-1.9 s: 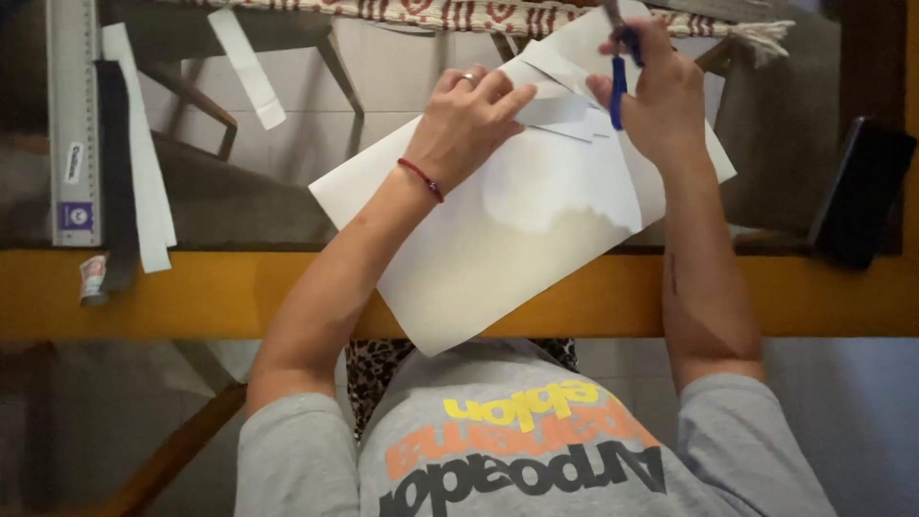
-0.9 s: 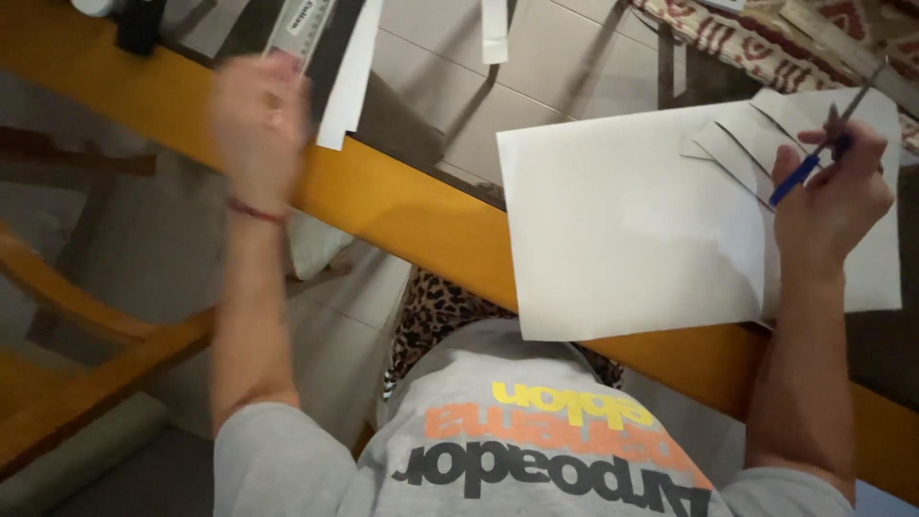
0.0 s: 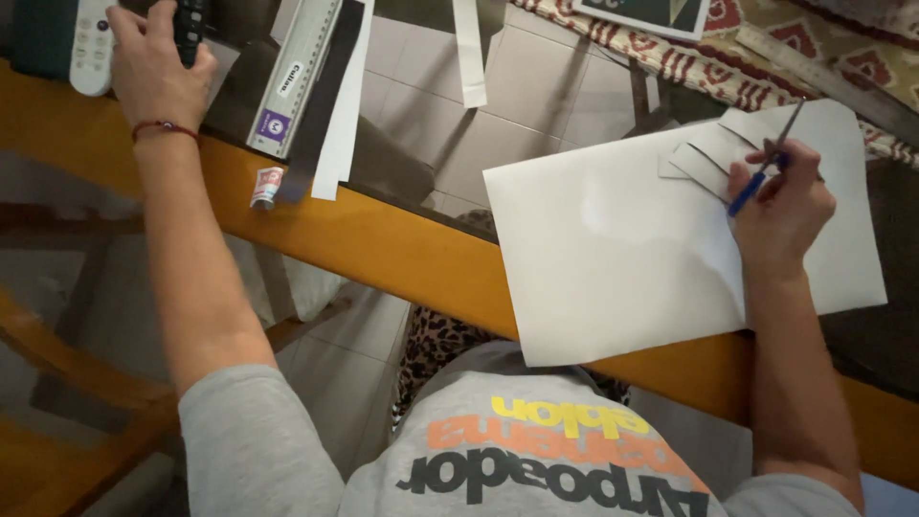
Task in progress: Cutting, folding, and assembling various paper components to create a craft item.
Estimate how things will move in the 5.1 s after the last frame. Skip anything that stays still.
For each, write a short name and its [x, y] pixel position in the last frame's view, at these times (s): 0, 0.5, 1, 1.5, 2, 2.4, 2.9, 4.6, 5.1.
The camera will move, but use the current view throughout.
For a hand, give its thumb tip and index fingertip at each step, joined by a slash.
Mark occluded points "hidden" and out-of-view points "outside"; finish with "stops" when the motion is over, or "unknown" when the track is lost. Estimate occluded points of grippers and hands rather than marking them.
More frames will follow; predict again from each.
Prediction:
blue-handled scissors: [768, 158] [761, 158] [760, 155] [763, 155] [761, 154] [762, 157] [855, 171] [843, 190] [723, 166]
dark-backed white paper strip: [324, 93] [324, 93] [324, 93] [324, 93] [324, 93] [359, 51] [461, 65] [648, 249] [644, 258]
short white paper piece: hidden hidden hidden hidden hidden hidden hidden [796, 185] [741, 188]
left hand: [202, 44]/[173, 8] [196, 43]/outside [209, 65]/[183, 28] [210, 67]/[186, 34] [327, 73]/[293, 66] [351, 88]/[322, 77] [403, 76]/[414, 60] [573, 252]/[583, 252] [568, 249]/[584, 250]
right hand: [740, 160]/[777, 150] [735, 158]/[773, 146] [735, 157]/[773, 148] [734, 157]/[773, 147] [729, 158]/[771, 148] [730, 159]/[775, 148] [816, 150]/[863, 146] [814, 169]/[853, 146] [718, 187]/[751, 155]

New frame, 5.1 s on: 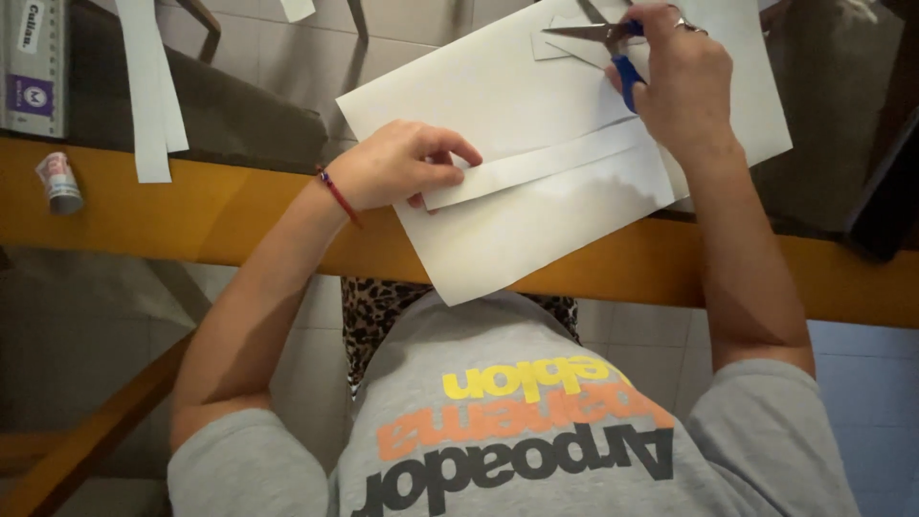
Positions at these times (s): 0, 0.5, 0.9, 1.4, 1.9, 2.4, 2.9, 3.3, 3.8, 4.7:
blue-handled scissors: [612, 36] [632, 68] [487, 137] [476, 142] [481, 133] stops
dark-backed white paper strip: [534, 164] [527, 164] [484, 179] stops
short white paper piece: [628, 56] [571, 72] [591, 95] [617, 125] stops
right hand: [613, 64]/[637, 15] [596, 95]/[614, 58] [508, 172]/[493, 135] [492, 168]/[487, 129] [495, 163]/[491, 123] stops

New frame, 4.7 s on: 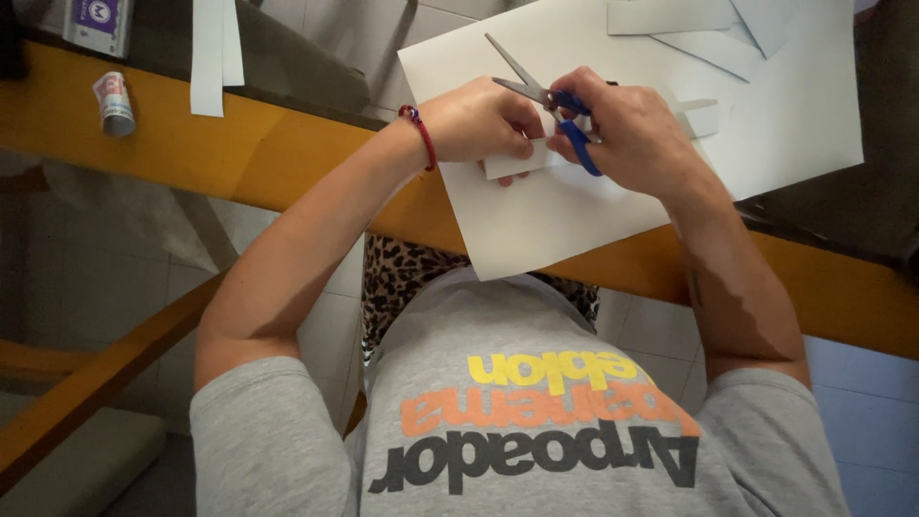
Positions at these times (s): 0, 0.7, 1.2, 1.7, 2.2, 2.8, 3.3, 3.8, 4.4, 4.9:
blue-handled scissors: [549, 99] [651, 234] [624, 220] [616, 215] [609, 233] stops
dark-backed white paper strip: [540, 152] [585, 125] [587, 133] [586, 149] [583, 169] [588, 173] [589, 175] [590, 173] [588, 175] [567, 180]
left hand: [521, 146]/[536, 149] [515, 150]/[527, 150] [514, 156]/[525, 156] [517, 171]/[531, 170] [514, 187]/[525, 186] [509, 183]/[544, 164] stops
right hand: [549, 143]/[557, 94] [632, 267]/[630, 274] [607, 247]/[613, 262] [598, 243]/[599, 254] [586, 267]/[590, 272] [587, 274]/[589, 278] [588, 273]/[591, 282] stops

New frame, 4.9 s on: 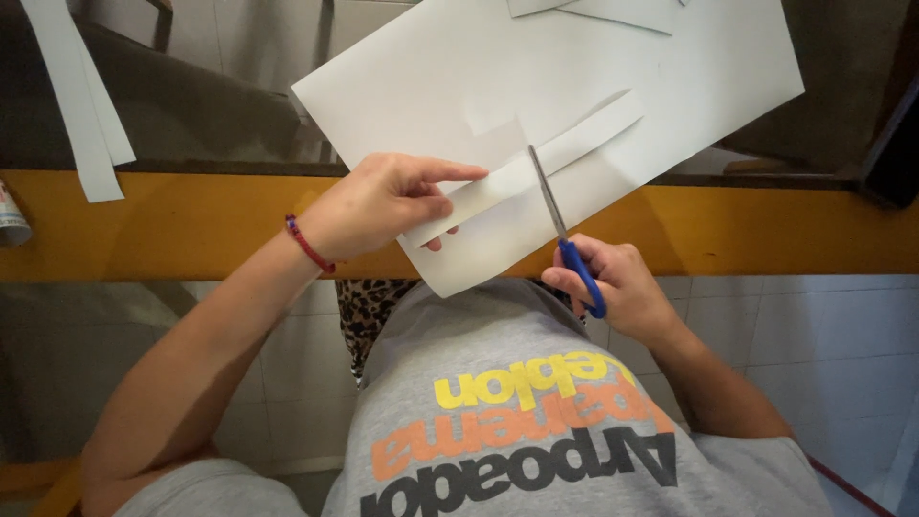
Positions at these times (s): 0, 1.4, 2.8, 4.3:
blue-handled scissors: [561, 234] [679, 165] [554, 101] [580, 100]
dark-backed white paper strip: [503, 185] [612, 81] [466, 170] [490, 138]
long white paper strip: [73, 95] [73, 95] [73, 95] outside
left hand: [438, 205]/[472, 173] [570, 79]/[562, 101] [413, 151]/[415, 151] [105, 62]/[83, 54]
right hand: [545, 273]/[556, 283] [632, 204]/[631, 189] [516, 156]/[525, 117] [554, 131]/[568, 102]

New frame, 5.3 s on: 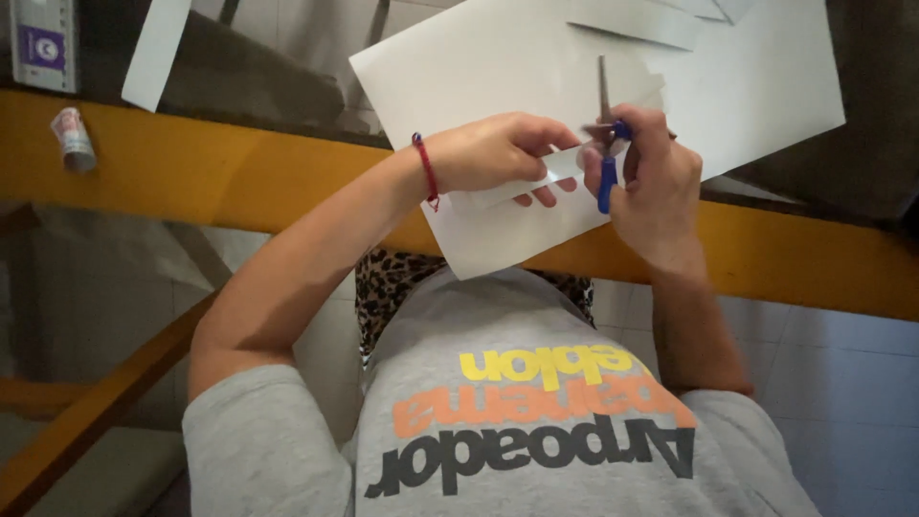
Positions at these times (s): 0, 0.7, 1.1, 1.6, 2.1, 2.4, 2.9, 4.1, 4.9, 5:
blue-handled scissors: [606, 136] [605, 119] [603, 114] [605, 109] [609, 107] [609, 106] [611, 106] [752, 241] [593, 231] [590, 230]
long white paper strip: [528, 178] [542, 170] [550, 166] [550, 163] [552, 161] [552, 161] [554, 162] [549, 161] [557, 171] [555, 171]
left hand: [543, 173]/[585, 160] [541, 169]/[553, 184] [529, 173]/[559, 175] [523, 175]/[558, 174] [521, 176]/[558, 169] [521, 177]/[559, 168] [527, 173]/[557, 160] [507, 176]/[543, 173] [518, 186]/[548, 180] [518, 186]/[547, 177]
right hand: [589, 144]/[612, 125] [581, 147]/[602, 107] [577, 149]/[602, 110] [579, 148]/[600, 110] [583, 143]/[603, 110] [581, 140]/[602, 107] [582, 138]/[602, 107] [660, 244]/[729, 199] [570, 271]/[573, 267] [567, 271]/[572, 267]

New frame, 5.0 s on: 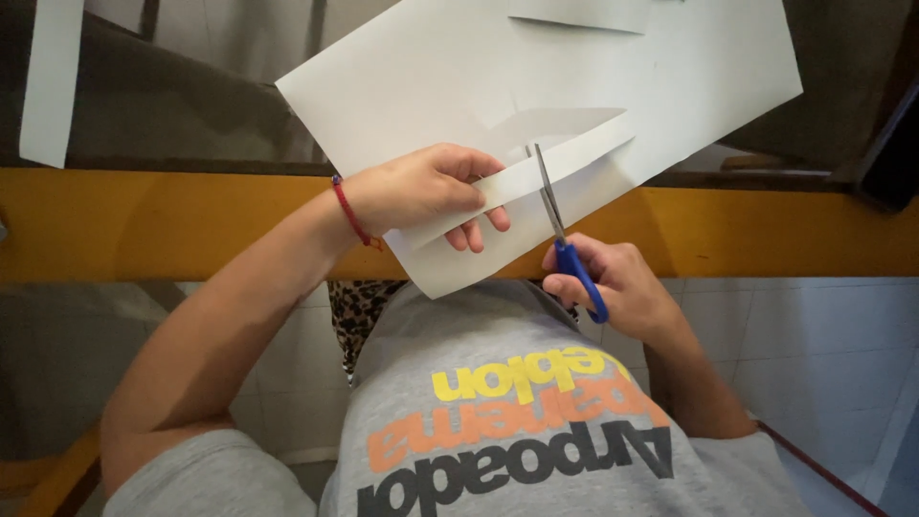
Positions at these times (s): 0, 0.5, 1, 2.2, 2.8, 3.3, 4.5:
blue-handled scissors: [560, 237] [558, 237] [561, 236] [612, 144] [577, 155] [622, 3] [458, 164]
long white paper strip: [517, 180] [515, 182] [517, 180] [519, 201] [443, 162] [443, 165] [411, 170]
long white paper strip: [52, 78] [52, 78] [52, 78] [52, 78] [52, 78] [52, 78] outside
white paper strip half: hidden hidden hidden [556, 156] [567, 130] [562, 2] outside
left hand: [480, 202]/[510, 184] [478, 201]/[510, 184] [480, 199]/[509, 179] [489, 207]/[523, 200] [420, 178]/[431, 171] [426, 174]/[426, 161] [69, 76]/outside
right hand: [541, 283]/[546, 275] [539, 283]/[545, 277] [540, 278]/[549, 278] [552, 180]/[577, 148] [617, 165]/[604, 119] [644, 27]/outside [485, 165]/[462, 136]

